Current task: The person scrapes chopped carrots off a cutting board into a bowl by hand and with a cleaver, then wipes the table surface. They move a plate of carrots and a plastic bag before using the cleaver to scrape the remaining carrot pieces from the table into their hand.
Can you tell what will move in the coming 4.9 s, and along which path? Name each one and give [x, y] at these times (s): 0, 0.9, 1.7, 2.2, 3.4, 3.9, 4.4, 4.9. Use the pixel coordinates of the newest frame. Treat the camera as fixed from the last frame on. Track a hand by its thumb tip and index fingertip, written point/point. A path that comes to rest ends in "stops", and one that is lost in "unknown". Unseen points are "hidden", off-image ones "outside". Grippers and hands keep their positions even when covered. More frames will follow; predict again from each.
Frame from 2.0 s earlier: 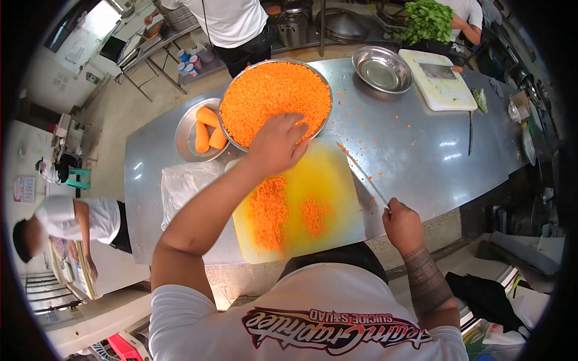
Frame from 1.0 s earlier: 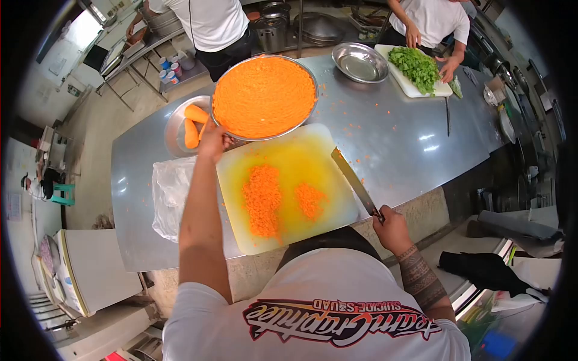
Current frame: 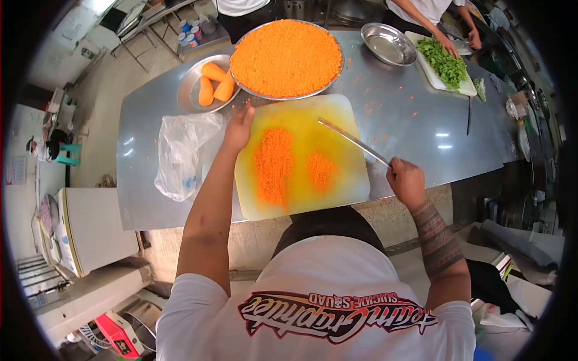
cleaver with wooden handle: [355, 143] [279, 139] [335, 112] [317, 164] [301, 146] [279, 64] [368, 166] [374, 134]
heap of chopped carrots: [274, 166] [274, 166] [274, 166] [308, 182] [303, 170] [283, 86] hidden hidden
left hand: [252, 110]/[247, 102] [264, 179]/[236, 177] [287, 168]/[261, 150] [286, 205]/[261, 173] [328, 194]/[288, 161] [314, 103]/[264, 78] [305, 78]/[272, 52] [249, 115]/[227, 105]
right hand: [391, 170]/[395, 170] [326, 128]/[322, 126] [377, 121]/[377, 119] [358, 180]/[359, 177] [313, 210]/[314, 209] [312, 134]/[313, 135] [387, 206]/[388, 207] [407, 164]/[410, 163]

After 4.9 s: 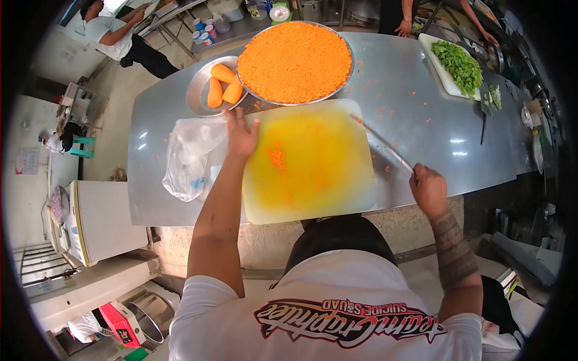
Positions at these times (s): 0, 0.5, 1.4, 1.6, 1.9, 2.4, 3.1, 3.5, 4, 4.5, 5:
cleaver with wooden handle: [383, 143] [303, 121] [312, 161] [329, 175] [391, 191] [331, 178] [294, 113] [373, 157] [424, 111] [313, 75] [363, 138]
left hand: [257, 119]/[235, 107] [260, 180]/[249, 162] [252, 165]/[234, 153] [268, 164]/[250, 145] [326, 208]/[324, 171] [304, 205]/[276, 177] [306, 108]/[264, 74] [314, 56]/[283, 27] [303, 134]/[283, 110] [372, 112]/[407, 85] [289, 70]/[287, 34]
right hand: [415, 175]/[418, 175] [342, 139]/[341, 135] [355, 182]/[355, 178] [362, 207]/[364, 206] [393, 226]/[392, 225] [337, 217]/[337, 215] [310, 164]/[303, 153] [384, 208]/[380, 201] [418, 193]/[417, 181] [400, 136]/[403, 131] [411, 201]/[412, 196]

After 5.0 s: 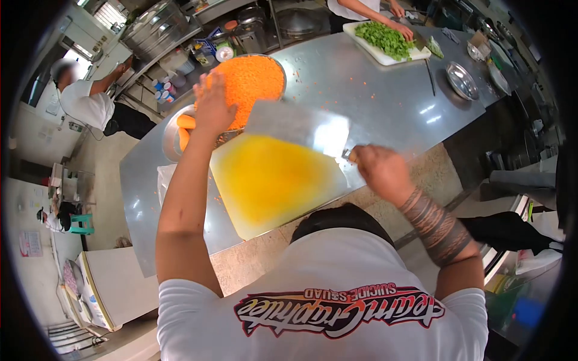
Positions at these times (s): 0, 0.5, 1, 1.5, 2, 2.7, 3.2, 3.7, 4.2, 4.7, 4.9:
cleaver with wooden handle: [303, 129] [273, 173] stops
small handful of carrot bits: hidden hidden [340, 129] [340, 129] [340, 129] [340, 152] [354, 200] [350, 202] [352, 199] [311, 166] hidden
left hand: [231, 100]/[220, 72] [248, 212]/[237, 200] [316, 249]/[313, 247] [346, 207]/[359, 209] [341, 192]/[362, 192] [344, 191]/[364, 192] [343, 197]/[355, 192] [344, 197]/[355, 192] [341, 197]/[353, 192] [286, 169]/[303, 162] [223, 92]/[228, 89]
right hand: [363, 162]/[360, 156] [335, 159]/[337, 142] [338, 88]/[346, 73] [328, 140]/[310, 115] [373, 150]/[375, 124] [327, 126]/[320, 129] [374, 193]/[366, 183] [373, 226]/[355, 203] [357, 200]/[347, 175] [402, 190]/[394, 183] [393, 194]/[386, 187]

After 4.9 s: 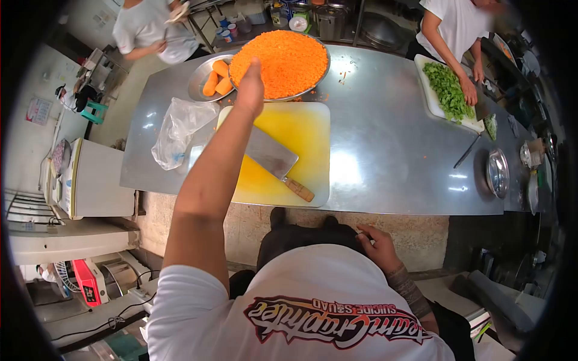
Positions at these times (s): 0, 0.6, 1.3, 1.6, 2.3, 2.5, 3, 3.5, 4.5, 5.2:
yellow-stained cutting board: [275, 154] [271, 154] [341, 164] [358, 165] [337, 154] stops
metal plate of peeled carrots: [212, 79] [212, 79] [212, 79] [212, 79] [212, 79] [212, 79] [212, 79] [212, 79] [214, 78] [189, 90]
small pile of carrot scraps: hidden hidden [280, 97] [280, 97] [280, 97] [280, 97] [280, 97] [269, 99] [234, 121] [234, 121]
left hand: [253, 59]/[263, 57] [213, 164]/[211, 159] [279, 181]/[282, 171] [257, 153]/[256, 151] [257, 87]/[261, 88] [253, 81]/[256, 83] [252, 75]/[257, 77] [252, 68]/[258, 70] [233, 95]/[230, 89] [188, 112]/[187, 108]
right hand: [362, 237]/[360, 226] [297, 194]/[304, 178] [372, 215]/[375, 199] [384, 212]/[388, 195] [299, 164]/[311, 142] [317, 109]/[335, 92] [316, 92]/[329, 72] [285, 114]/[281, 85] [263, 109]/[290, 100] [234, 83]/[251, 66]

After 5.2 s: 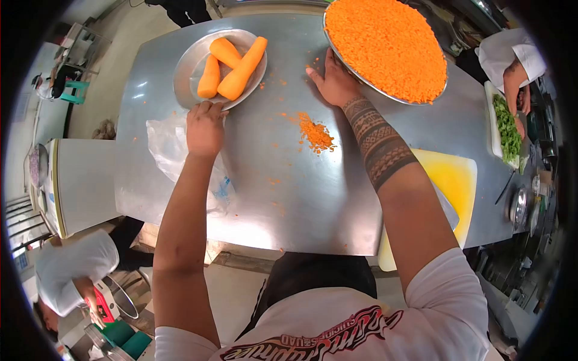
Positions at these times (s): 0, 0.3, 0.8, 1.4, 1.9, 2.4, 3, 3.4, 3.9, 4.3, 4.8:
metal plate of peeled carrots: [220, 70] [205, 81] [200, 90] [184, 94] [185, 94] [156, 110] [147, 116] [161, 102] stops
clear plastic bag: [176, 158] [176, 158] [176, 158] [176, 158] [176, 158] [176, 158] [176, 158] [176, 158] [176, 158] [176, 158] [163, 177]
small pile of carrot scraps: [315, 134] [315, 134] [315, 134] [315, 134] [315, 134] [315, 134] [312, 176] [310, 160] [310, 160] [323, 170] [306, 179]
left hand: [225, 112]/[222, 105] [202, 126]/[199, 117] [201, 132]/[194, 126] [194, 130]/[187, 126] [195, 130]/[188, 126] [165, 145]/[161, 140] [155, 151]/[150, 147] [163, 143]/[159, 136] [227, 164]/[209, 141] [322, 175]/[320, 146] [182, 179]/[164, 172]
right hand: [307, 71]/[332, 49] [280, 115]/[279, 81] [279, 22]/[304, 11] [266, 152]/[245, 127] [282, 170]/[264, 136] [240, 69]/[243, 43] [257, 199]/[228, 169] [316, 130]/[319, 94] [343, 214]/[372, 189] [313, 191]/[345, 155] [341, 151]/[355, 121]

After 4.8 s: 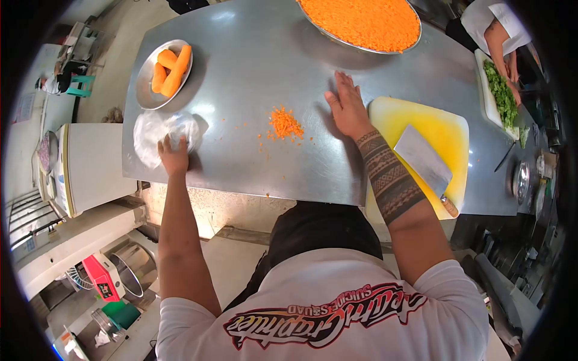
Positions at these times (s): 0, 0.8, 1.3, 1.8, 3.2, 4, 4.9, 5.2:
metal plate of peeled carrots: [164, 74] [164, 74] [193, 61] [227, 47] stops
clear plastic bag: [165, 135] [321, 74] stops
left hand: [182, 139]/[167, 134] [306, 75]/[284, 56] [173, 87]/[173, 90] [143, 90]/[133, 88] [163, 120]/[144, 109] [182, 152]/[159, 145] [193, 68]/[182, 60] [230, 107]/[221, 84]
right hand: [318, 98]/[331, 74] [330, 165]/[333, 134] [221, 182]/[217, 156] [216, 177]/[214, 152] [249, 199]/[244, 173] [326, 220]/[331, 197] [285, 209]/[293, 189] [313, 204]/[324, 185]

